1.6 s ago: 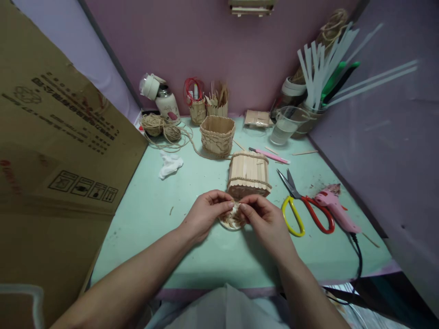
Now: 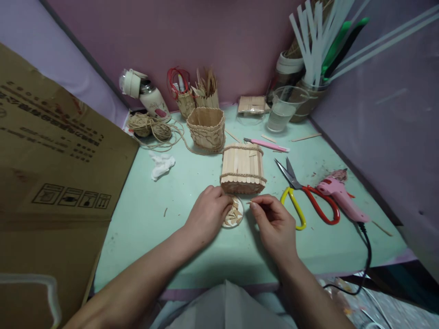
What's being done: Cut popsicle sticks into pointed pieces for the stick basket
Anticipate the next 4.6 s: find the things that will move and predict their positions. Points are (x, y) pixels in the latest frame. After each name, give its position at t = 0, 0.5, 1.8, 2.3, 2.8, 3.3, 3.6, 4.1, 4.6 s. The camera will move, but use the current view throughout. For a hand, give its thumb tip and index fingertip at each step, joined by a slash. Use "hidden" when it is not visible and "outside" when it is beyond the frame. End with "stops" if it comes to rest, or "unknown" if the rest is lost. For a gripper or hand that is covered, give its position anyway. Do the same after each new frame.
small pointed wooden piece: (249, 203) (251, 205) (233, 207) (232, 207) (231, 206) (237, 206) (235, 208) (233, 213) (236, 216)
small pointed wooden piece: hidden hidden (229, 204) (229, 206) (227, 206) (232, 204) (232, 207) (232, 211) (234, 214)
left hand: (232, 204)/(232, 206) (230, 204)/(229, 207) (230, 204)/(225, 197) (232, 208)/(227, 197) (232, 207)/(226, 197) (233, 204)/(234, 206) (238, 210)/(238, 216) (236, 215)/(236, 216) (240, 218)/(238, 222)
right hand: (253, 203)/(251, 205) (255, 205)/(253, 207) (235, 206)/(234, 207) (234, 206)/(233, 207) (233, 207)/(232, 205) (240, 204)/(240, 205) (234, 207)/(237, 210) (233, 212)/(235, 212) (234, 211)/(236, 215)

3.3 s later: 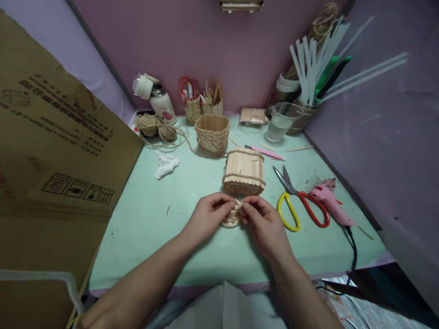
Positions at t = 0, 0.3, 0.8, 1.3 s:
small pointed wooden piece: (236, 203) (236, 205) (236, 209) (237, 212)
left hand: (237, 202)/(237, 205) (243, 208)/(241, 214) (241, 212)/(240, 214) (244, 215)/(241, 219)
right hand: (243, 203)/(242, 204) (239, 205)/(240, 208) (238, 208)/(239, 210) (239, 208)/(239, 213)

